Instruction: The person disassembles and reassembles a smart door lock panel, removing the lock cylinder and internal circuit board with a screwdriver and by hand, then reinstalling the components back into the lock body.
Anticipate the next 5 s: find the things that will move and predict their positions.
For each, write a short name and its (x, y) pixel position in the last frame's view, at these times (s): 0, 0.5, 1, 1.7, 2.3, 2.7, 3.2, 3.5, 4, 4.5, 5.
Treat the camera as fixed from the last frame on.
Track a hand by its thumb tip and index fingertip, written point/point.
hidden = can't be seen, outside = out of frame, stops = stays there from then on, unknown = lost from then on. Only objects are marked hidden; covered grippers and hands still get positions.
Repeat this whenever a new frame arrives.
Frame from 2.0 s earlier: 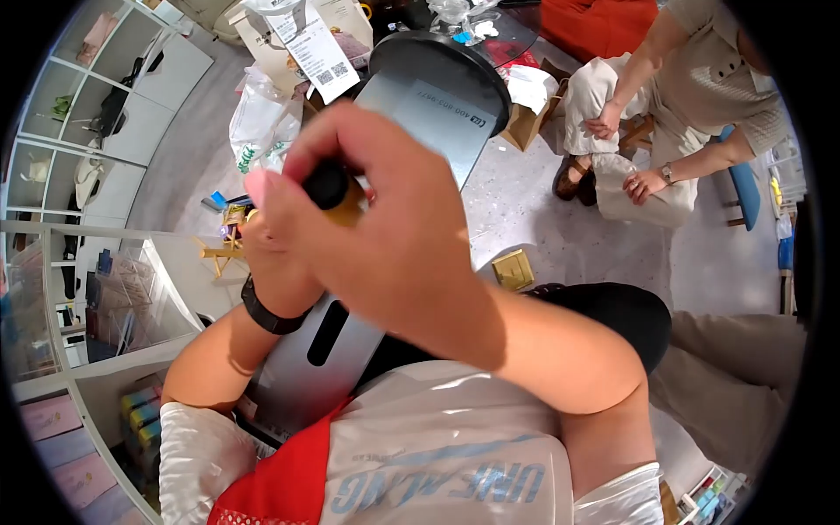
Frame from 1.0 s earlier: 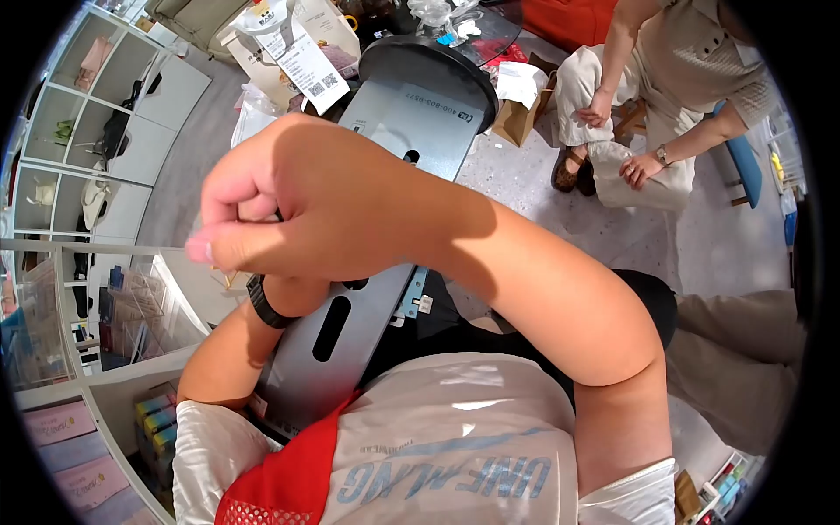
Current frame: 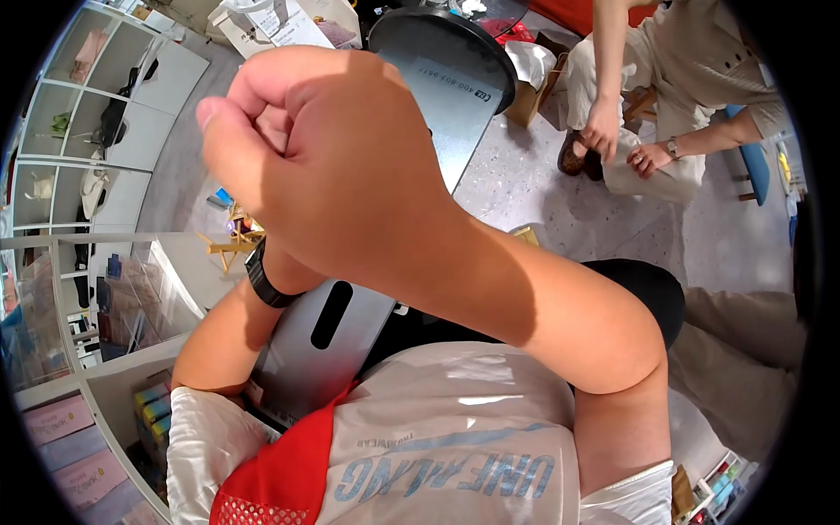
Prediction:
left hand: (357, 229)/(358, 190) (358, 234)/(355, 191) (356, 241)/(354, 206) (338, 219)/(344, 187) (334, 233)/(346, 219) (336, 202)/(344, 189) (304, 201)/(311, 184) (319, 185)/(325, 168) (323, 167)/(327, 149) (320, 165)/(325, 143) (312, 161)/(316, 137)
right hand: (229, 132)/(265, 157) (230, 132)/(270, 161) (230, 140)/(256, 160) (282, 212)/(281, 180) (215, 222)/(224, 228) (337, 247)/(320, 229) (347, 271)/(326, 252) (352, 271)/(330, 247) (364, 276)/(343, 247) (356, 267)/(335, 229) (336, 275)/(313, 232)

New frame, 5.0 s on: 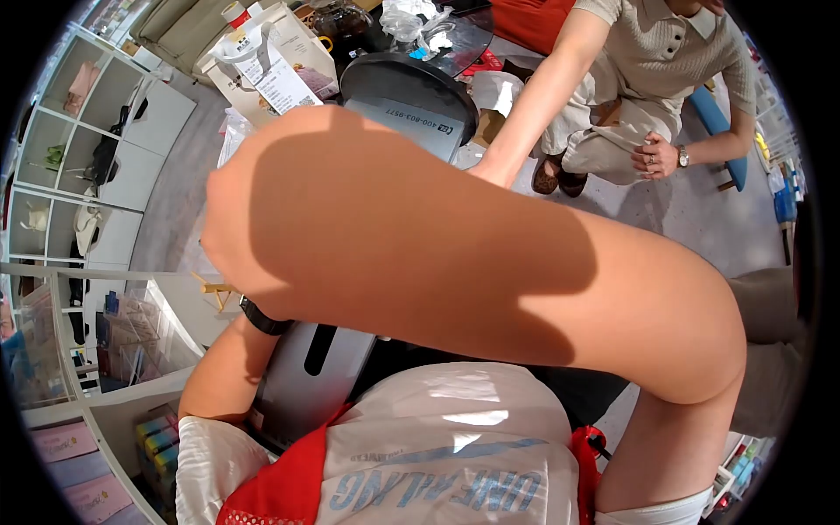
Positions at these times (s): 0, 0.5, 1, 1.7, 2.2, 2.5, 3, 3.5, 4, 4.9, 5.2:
yellow and black screwdriver: hidden hidden hidden hidden hidden hidden hidden hidden (239, 188) (210, 225) (210, 230)
left hand: (299, 197)/(301, 176) (305, 192)/(306, 170) (303, 192)/(303, 169) (308, 205)/(306, 180) (307, 233)/(302, 208) (302, 238)/(298, 213) (312, 231)/(302, 203) (304, 223)/(289, 195) (236, 195)/(241, 169) (207, 231)/(209, 210) (197, 235)/(203, 212)
right hand: (324, 288)/(303, 253) (321, 285)/(314, 246) (329, 286)/(311, 239) (307, 255)/(322, 253) (288, 261)/(284, 249) (294, 253)/(278, 226) (307, 239)/(284, 211) (287, 255)/(276, 214) (367, 241)/(366, 218) (437, 64)/(442, 66) (421, 71)/(423, 69)

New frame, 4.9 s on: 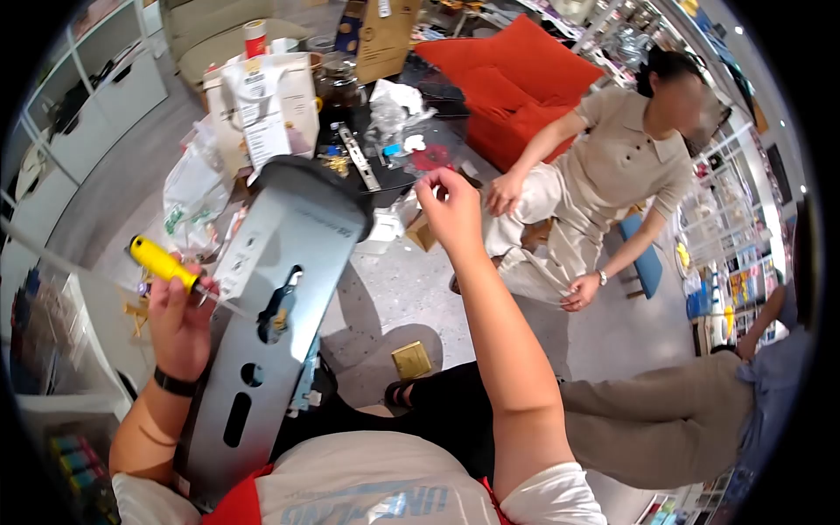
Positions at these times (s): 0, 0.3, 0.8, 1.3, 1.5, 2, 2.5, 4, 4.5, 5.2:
yellow and black screwdriver: (177, 273) (177, 279) (179, 265) (178, 277) (189, 274) (193, 267) (186, 266) (206, 282) stops
bluish metal mortise lock body: (306, 381) (306, 381) (306, 381) (306, 381) (306, 381) (306, 381) (306, 381) (352, 410) (342, 414) (341, 416)
left hand: (174, 280)/(177, 254) (164, 281)/(171, 254) (178, 273)/(176, 245) (197, 291)/(179, 253) (210, 291)/(189, 252) (211, 288)/(194, 247) (204, 288)/(189, 247) (222, 293)/(206, 255) (226, 295)/(211, 256) (220, 291)/(207, 254)
right hand: (422, 186)/(424, 188) (393, 171)/(395, 169) (391, 160)/(393, 148) (297, 327)/(295, 314) (310, 333)/(320, 319) (308, 323)/(322, 313) (299, 327)/(314, 320) (348, 426)/(350, 431) (321, 441)/(327, 443) (328, 428)/(336, 439)

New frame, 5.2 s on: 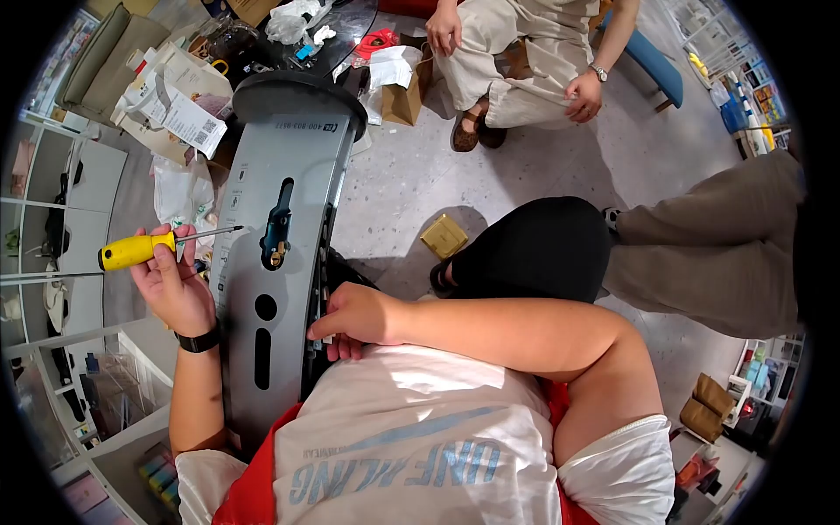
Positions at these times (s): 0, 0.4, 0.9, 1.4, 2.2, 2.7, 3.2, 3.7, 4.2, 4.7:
yellow and black screwdriver: (150, 247) (102, 298) (179, 238) (187, 236) (191, 237) (192, 237) (195, 233) (192, 227) stops
gray metal lock panel with black base: (273, 260) (273, 260) (275, 262) (270, 265) (270, 265) (272, 264) (272, 263) (264, 265) (253, 260) (255, 259)
left hand: (157, 247)/(144, 228) (123, 289)/(104, 273) (191, 238)/(184, 235) (201, 237)/(192, 237) (205, 235)/(196, 234) (206, 238)/(199, 232) (208, 235)/(202, 232) (213, 229)/(213, 235) (208, 235)/(197, 237) (213, 232)/(204, 235)
right hand: (312, 333)/(329, 344) (319, 329)/(332, 339) (325, 249)/(328, 260) (326, 244)/(328, 226) (328, 252)/(333, 248) (317, 301)/(330, 306) (317, 317)/(329, 312) (305, 311)/(303, 303) (303, 302)/(294, 294) (306, 301)/(312, 304)

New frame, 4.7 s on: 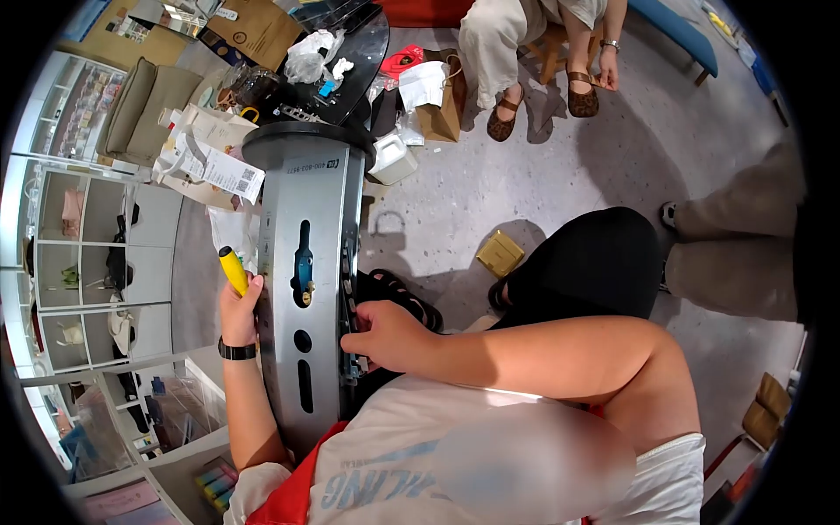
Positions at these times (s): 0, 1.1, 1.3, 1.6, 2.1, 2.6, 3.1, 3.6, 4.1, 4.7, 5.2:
yellow and black screwdriver: (235, 272) (278, 273) (279, 270) (279, 269) (274, 272) stops
gray metal lock panel with black base: (306, 295) (320, 300) (318, 303) (319, 303) (324, 314) (325, 312) (315, 313) (318, 318) (318, 314) stops
bluish metal mortise lock body: (352, 344) (376, 358) (375, 348) (375, 337) (367, 343) (371, 336) (378, 336) (388, 322) (384, 316) (378, 329) (382, 328)
left hand: (259, 278)/(252, 280) (310, 298)/(264, 273) stops
right hand: (343, 342)/(350, 343) (366, 363)/(372, 359) (369, 363)/(365, 358) (370, 347)/(370, 346) (363, 358)/(362, 356) (361, 349)/(371, 351) (374, 342)/(372, 341) (403, 313)/(395, 315) (387, 308)/(384, 299) (381, 326)/(378, 318) (397, 309)/(385, 311)

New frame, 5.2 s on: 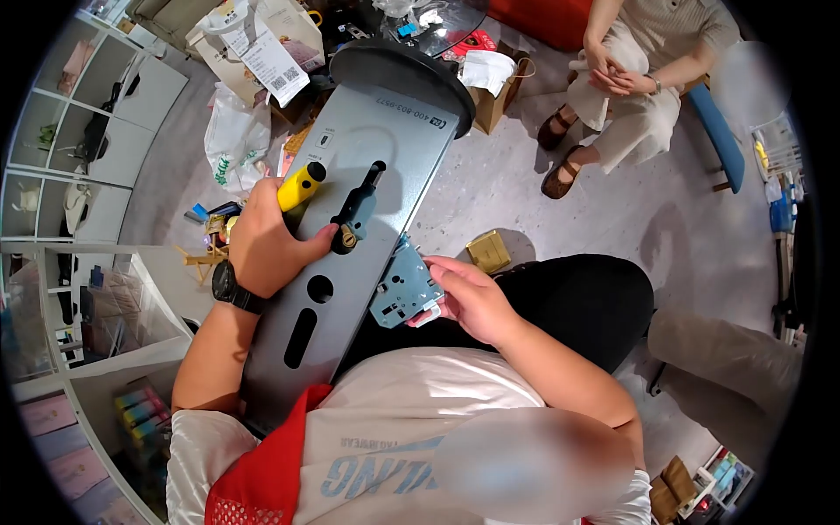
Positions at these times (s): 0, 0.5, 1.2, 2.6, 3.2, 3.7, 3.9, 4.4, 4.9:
right hand: (431, 272)/(410, 270) (440, 268)/(443, 280) (443, 269)/(442, 278) (441, 273)/(371, 299) (446, 261)/(375, 293) (456, 254)/(377, 287) (453, 256)/(375, 282) (453, 261)/(379, 283) (444, 256)/(376, 288)

